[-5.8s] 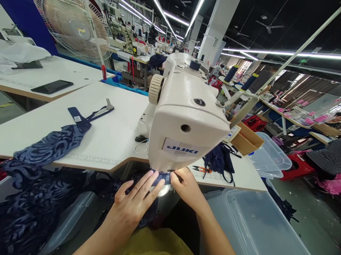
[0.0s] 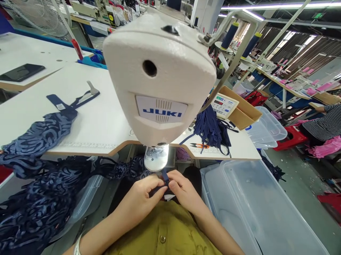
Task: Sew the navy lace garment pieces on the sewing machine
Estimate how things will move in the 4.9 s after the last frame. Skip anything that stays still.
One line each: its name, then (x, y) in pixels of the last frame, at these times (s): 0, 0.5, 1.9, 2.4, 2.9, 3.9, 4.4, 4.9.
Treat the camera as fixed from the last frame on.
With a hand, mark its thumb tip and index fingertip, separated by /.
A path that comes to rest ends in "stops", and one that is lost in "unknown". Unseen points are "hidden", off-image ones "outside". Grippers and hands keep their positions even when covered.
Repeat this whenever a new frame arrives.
navy lace bra garment: (164, 187) (169, 187) (152, 162) (146, 159) (143, 158) (139, 161) (157, 182) (145, 175)
left hand: (165, 188)/(166, 193) (162, 189)/(165, 186) (154, 175)/(165, 165) (158, 167)/(164, 157) (160, 166)/(163, 155) (159, 168)/(163, 155) (151, 178)/(141, 163) (99, 179)/(108, 167)
right hand: (168, 182)/(160, 181) (169, 185)/(168, 187) (167, 149)/(166, 150) (166, 142)/(161, 142) (165, 143)/(157, 143) (164, 142)/(158, 139) (177, 165)/(174, 167) unknown

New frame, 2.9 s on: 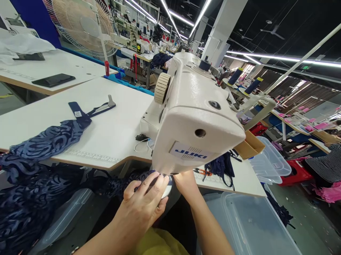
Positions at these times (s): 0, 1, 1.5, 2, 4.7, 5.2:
navy lace bra garment: (149, 181) (145, 184) (156, 210) (142, 198) hidden hidden
left hand: (166, 193)/(171, 180) (164, 195)/(171, 181) (148, 202)/(141, 183) (94, 195)/(106, 182) unknown
right hand: (172, 166)/(164, 166) (172, 165)/(166, 162) (184, 196)/(179, 196) unknown

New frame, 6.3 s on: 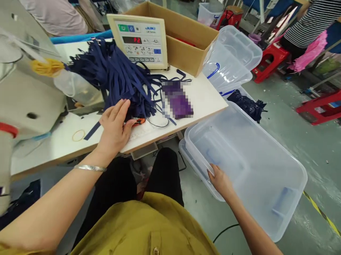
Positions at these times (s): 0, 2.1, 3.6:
large clear plastic bin: (245, 163) (213, 147) (213, 147)
left hand: (135, 120)/(129, 102) (129, 211)/(130, 212) (140, 189)/(138, 190)
right hand: (209, 170)/(209, 166) (187, 134)/(184, 121) (156, 175)/(157, 176)

